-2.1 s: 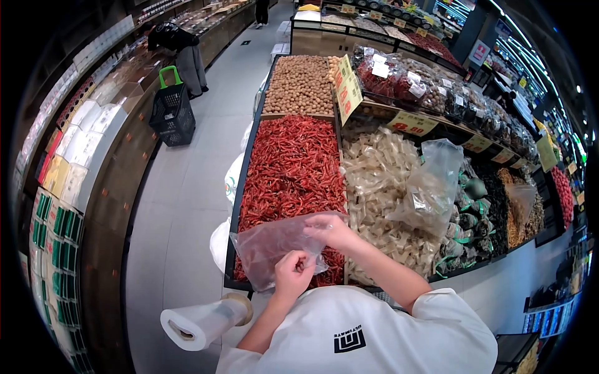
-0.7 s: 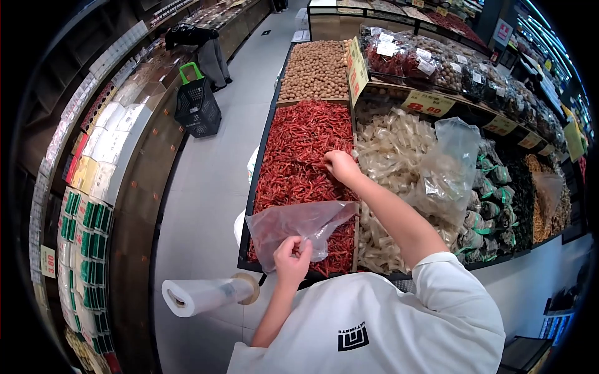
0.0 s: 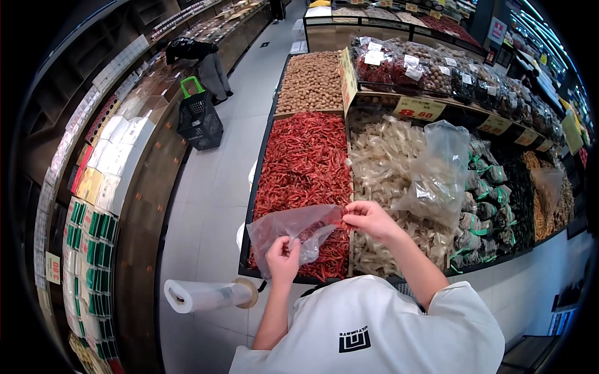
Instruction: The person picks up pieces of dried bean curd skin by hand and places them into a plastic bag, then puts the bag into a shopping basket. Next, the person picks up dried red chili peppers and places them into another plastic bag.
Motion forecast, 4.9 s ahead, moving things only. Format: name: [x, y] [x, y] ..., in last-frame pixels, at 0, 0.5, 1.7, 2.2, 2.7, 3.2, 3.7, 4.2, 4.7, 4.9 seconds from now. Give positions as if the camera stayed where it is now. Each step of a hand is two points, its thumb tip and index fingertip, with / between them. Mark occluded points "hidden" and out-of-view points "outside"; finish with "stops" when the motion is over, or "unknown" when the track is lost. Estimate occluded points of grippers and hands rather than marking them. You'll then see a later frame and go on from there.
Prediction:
dried red chili peppers: hidden hidden hidden [322, 192] [331, 180] [356, 213] hidden hidden hidden hidden
left hand: [297, 241]/[293, 242] [304, 244]/[299, 245] [301, 246]/[296, 249] [299, 245]/[294, 246] [296, 248]/[292, 247] [304, 248]/[302, 249] [304, 248]/[301, 250] [305, 255]/[303, 256] stops
right hand: [344, 216]/[342, 214] [301, 227]/[299, 226] [332, 197]/[325, 188] [327, 194]/[323, 190] [332, 183]/[330, 177] [361, 216]/[359, 208] [313, 238]/[310, 224] [350, 210]/[350, 201] [332, 204]/[334, 193] [335, 202]/[335, 196]

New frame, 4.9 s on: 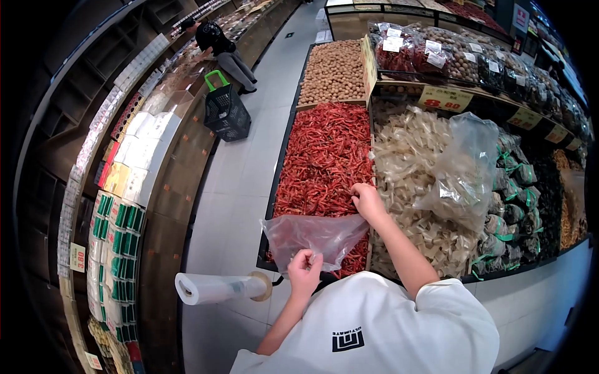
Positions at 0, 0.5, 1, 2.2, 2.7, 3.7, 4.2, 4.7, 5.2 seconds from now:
clear plastic bag: [312, 237] [311, 236] [311, 234] [311, 235] [310, 235] [292, 236] [295, 237] [279, 236] [314, 202]
dried red chili peppers: [353, 194] [363, 200] [361, 229] hidden hidden hidden hidden hidden hidden
left hand: [319, 255]/[317, 256] [322, 253]/[320, 254] [321, 250]/[319, 251] [327, 256]/[323, 256] [325, 254]/[322, 255] [314, 251]/[311, 251] [309, 252]/[305, 252] [259, 231]/[257, 232] [288, 256]/[282, 235]
right hand: [354, 199]/[355, 192] [361, 203]/[361, 197] [367, 232]/[366, 225] [346, 207]/[349, 190] [350, 196]/[349, 192] [325, 241]/[323, 229] [358, 251]/[367, 237] [312, 201]/[310, 206] [375, 130]/[370, 140]

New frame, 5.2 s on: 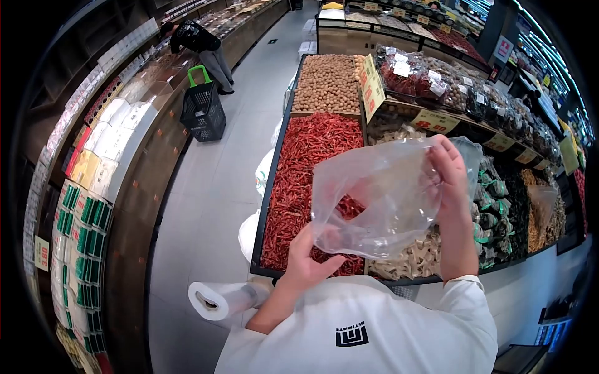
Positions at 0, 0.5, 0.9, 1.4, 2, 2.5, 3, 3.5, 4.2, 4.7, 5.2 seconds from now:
clear plastic bag: [376, 198] [397, 230] [388, 234] [393, 232] [394, 221] [397, 228] [393, 233] [394, 226] [395, 227] [401, 224] [394, 227]
dried red chili peppers: hidden hidden hidden [342, 212] [379, 234] hidden hidden hidden hidden hidden hidden
dried red chili peppers: hidden hidden hidden hidden hidden hidden hidden [342, 204] [322, 226] [380, 240] hidden
left hand: [340, 251]/[332, 232] [337, 241]/[331, 227] [344, 222]/[342, 205] [341, 215]/[341, 211] [373, 242]/[375, 235] [384, 260]/[390, 248] [345, 220]/[346, 203] [341, 208]/[342, 202] [321, 230]/[319, 223] [383, 244]/[385, 237] [390, 246]/[393, 237]
right hand: [432, 144]/[428, 151] [412, 223]/[408, 229] [412, 223]/[407, 229] [419, 219]/[414, 226] [400, 223]/[397, 228] [417, 228]/[414, 232] [416, 228]/[415, 233] [413, 220]/[411, 224] [407, 221]/[405, 225] [407, 223]/[404, 228] [411, 224]/[409, 229]

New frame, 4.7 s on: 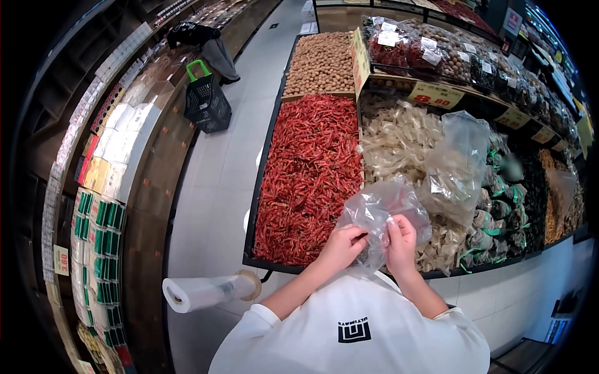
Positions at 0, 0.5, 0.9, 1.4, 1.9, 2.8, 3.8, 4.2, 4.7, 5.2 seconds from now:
clear plastic bag: [382, 220] [375, 223] [369, 229] [369, 230] [370, 228] [376, 222] [379, 219] [382, 221] [376, 224] [379, 219]
dried red chili peppers: hidden hidden hidden hidden [307, 252] [299, 205] [337, 252] hidden hidden hidden
left hand: [364, 241]/[368, 233] [369, 245]/[374, 235] [309, 257]/[306, 250] [311, 255]/[309, 252] [310, 251]/[308, 248] [302, 206]/[298, 200] [337, 258]/[341, 248] [381, 242]/[385, 235] [313, 197]/[313, 195] [327, 185]/[336, 177]
right hand: [390, 219]/[385, 225] [395, 219]/[391, 226] [402, 215]/[397, 220] [397, 220]/[393, 225] [396, 219]/[392, 224] [393, 217]/[389, 222] [389, 214]/[387, 220] [393, 218]/[389, 223] [394, 218]/[390, 223] [399, 216]/[394, 222]

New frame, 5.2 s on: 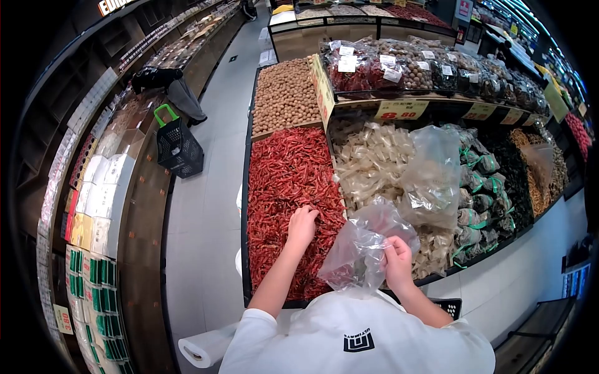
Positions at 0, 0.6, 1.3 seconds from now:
clear plastic bag: [367, 247] [360, 243] [357, 238]
dried red chili peppers: hidden [311, 210] [319, 255]
left hand: [311, 220]/[318, 211] [312, 213]/[311, 207] [318, 258]/[319, 251]
right hand: [385, 240]/[381, 247] [377, 236]/[375, 242] [369, 222]/[366, 228]

